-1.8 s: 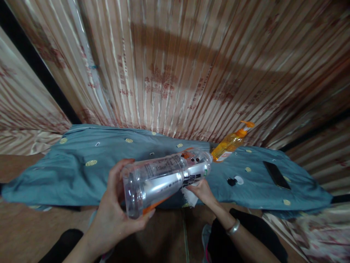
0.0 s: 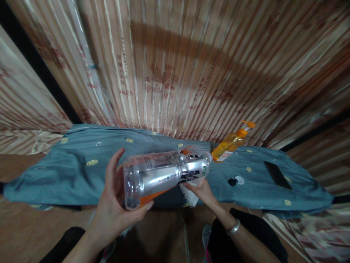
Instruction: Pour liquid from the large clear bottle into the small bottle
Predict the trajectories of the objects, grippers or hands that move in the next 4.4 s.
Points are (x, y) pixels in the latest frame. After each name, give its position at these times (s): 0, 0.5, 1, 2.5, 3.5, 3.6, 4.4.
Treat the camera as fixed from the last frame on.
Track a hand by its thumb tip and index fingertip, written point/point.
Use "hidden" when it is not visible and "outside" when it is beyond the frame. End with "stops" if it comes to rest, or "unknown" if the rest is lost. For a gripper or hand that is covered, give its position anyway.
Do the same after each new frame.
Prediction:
large clear plastic bottle with silver and orange label: (165, 174) (165, 173) (164, 171) (162, 168) stops
left hand: (152, 192)/(124, 149) (150, 192)/(129, 158) (148, 189)/(129, 155) (148, 187)/(125, 149) (147, 185)/(126, 150) (148, 186)/(127, 153) (145, 186)/(124, 151)

